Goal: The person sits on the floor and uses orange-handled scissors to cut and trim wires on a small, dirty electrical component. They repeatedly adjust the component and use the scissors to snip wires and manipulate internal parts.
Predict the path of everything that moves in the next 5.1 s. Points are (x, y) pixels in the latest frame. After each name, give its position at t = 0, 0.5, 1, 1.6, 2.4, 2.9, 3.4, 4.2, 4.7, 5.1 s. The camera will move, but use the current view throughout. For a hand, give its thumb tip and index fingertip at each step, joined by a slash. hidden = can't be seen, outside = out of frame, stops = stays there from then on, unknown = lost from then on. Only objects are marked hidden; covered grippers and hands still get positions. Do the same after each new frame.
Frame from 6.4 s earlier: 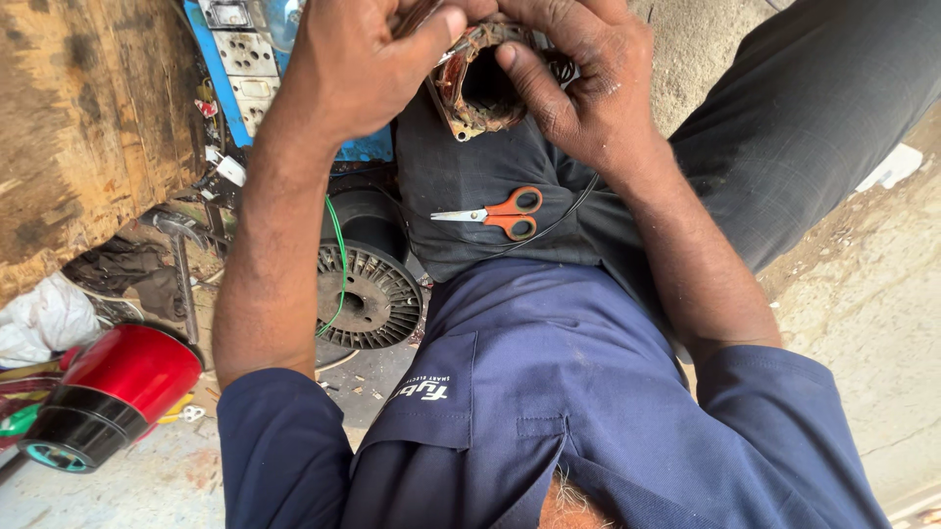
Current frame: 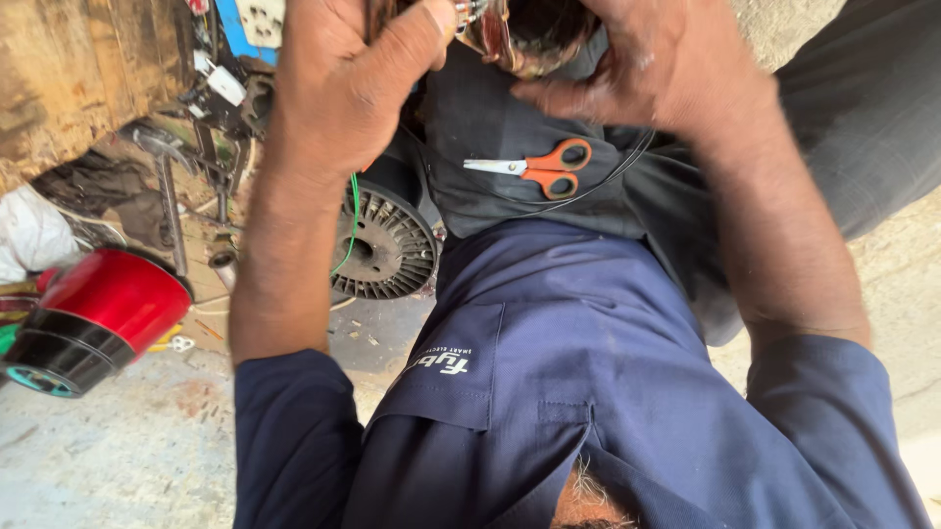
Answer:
copper-wound motor stator: (532, 29) (527, 16) (541, 11) (553, 24) (556, 53) (549, 57) (546, 52) (534, 7) (558, 3) outside
orange-handled scissors: (535, 168) (527, 169) (566, 132) (585, 26) outside hidden hidden (592, 108) (555, 85) (552, 79)
flat rusty metal blade: (379, 18) (365, 26) (386, 29) (422, 31) (560, 19) (567, 14) (552, 12) (466, 14) (418, 15) (434, 14)
left hand: (436, 10)/(432, 34) (426, 13)/(436, 35) (446, 13)/(452, 49) (486, 16)/(486, 29) (513, 22)/outside (489, 27)/outside (491, 23)/outside outside/(441, 9) outside/(465, 29) outside/(482, 24)

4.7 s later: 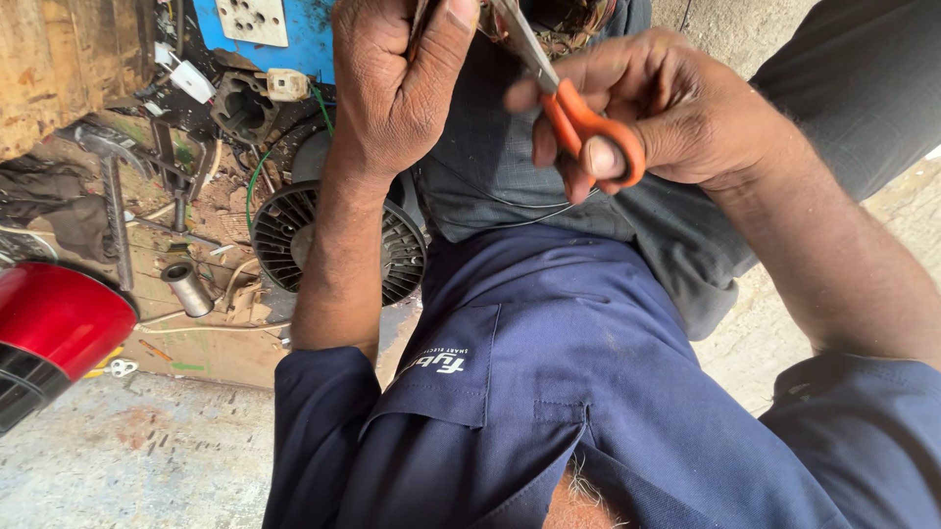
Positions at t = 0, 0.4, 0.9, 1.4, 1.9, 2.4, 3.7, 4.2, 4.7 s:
copper-wound motor stator: (556, 21) (561, 17) outside outside outside outside (547, 8) (550, 20) (554, 15)
orange-handled scissors: (562, 97) (560, 91) (553, 92) (559, 70) (577, 70) (587, 63) (635, 170) (578, 161) (560, 118)
flat rusty metal blade: (421, 23) (435, 24) (520, 12) outside (526, 15) (547, 7) outside outside outside
left hand: outside/(464, 39) (475, 0)/(480, 35) (480, 11)/outside (456, 10)/outside (473, 6)/outside (476, 5)/outside outside (440, 1)/(459, 22) (448, 7)/(464, 24)
right hand: (597, 166)/(535, 108) (586, 159)/(526, 85) (566, 133)/(515, 69) (573, 126)/(533, 71) (573, 114)/(549, 78) (584, 113)/(544, 46) (664, 259)/(583, 175) (596, 229)/(544, 151) (579, 191)/(523, 114)

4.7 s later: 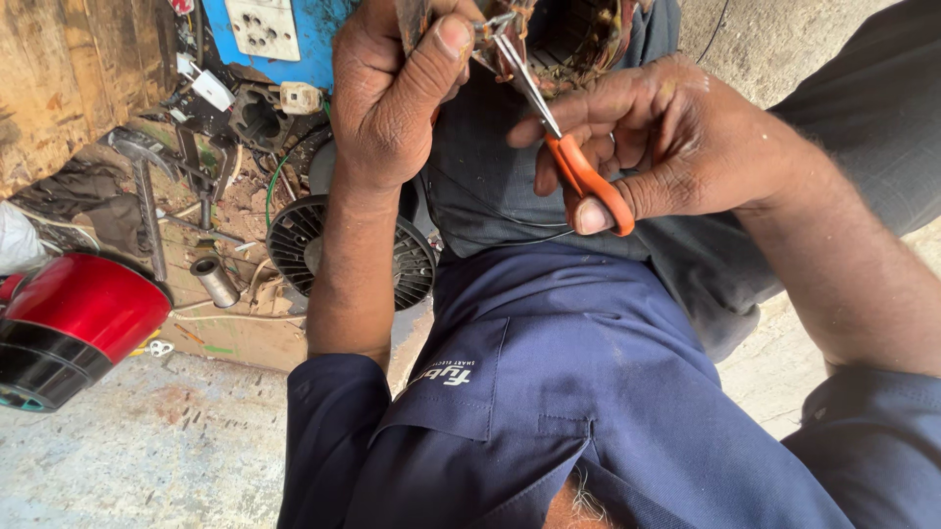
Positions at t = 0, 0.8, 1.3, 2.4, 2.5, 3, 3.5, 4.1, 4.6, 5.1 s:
copper-wound motor stator: (562, 38) (563, 20) (563, 13) (559, 43) (562, 42) (539, 37) (538, 47) (554, 49) (579, 45) outside
orange-handled scissors: (565, 147) (561, 127) (571, 103) (581, 114) (591, 163) (521, 199) (537, 195) stops
flat rusty metal blade: (412, 23) (423, 39) (431, 6) (409, 21) (399, 26) (370, 18) (379, 25) (397, 56) (152, 152) (242, 227)
left hand: (449, 33)/(467, 47) (477, 34)/(473, 11) outside (462, 18)/(465, 28) (452, 23)/(454, 47) (418, 12)/(425, 55) (433, 13)/(443, 51) (455, 35)/(446, 72) (162, 176)/(168, 167) (255, 228)/(246, 236)
right hand: (584, 221)/(528, 139) (571, 205)/(535, 111) (587, 176)/(538, 86) (613, 190)/(548, 102) (634, 230)/(559, 149) (565, 222)/(550, 203) unknown

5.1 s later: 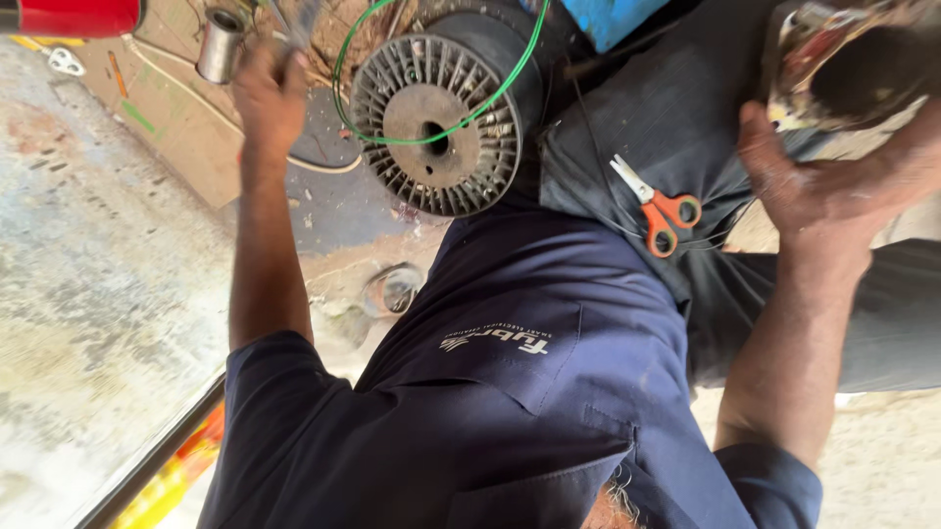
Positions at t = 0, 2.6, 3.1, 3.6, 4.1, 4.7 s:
copper-wound motor stator: (856, 68) (862, 87) stops
right hand: (756, 137)/(916, 57) (889, 190)/outside (880, 180)/(933, 168) (744, 198)/(828, 168) (768, 188)/(742, 195) (685, 224)/(745, 199)

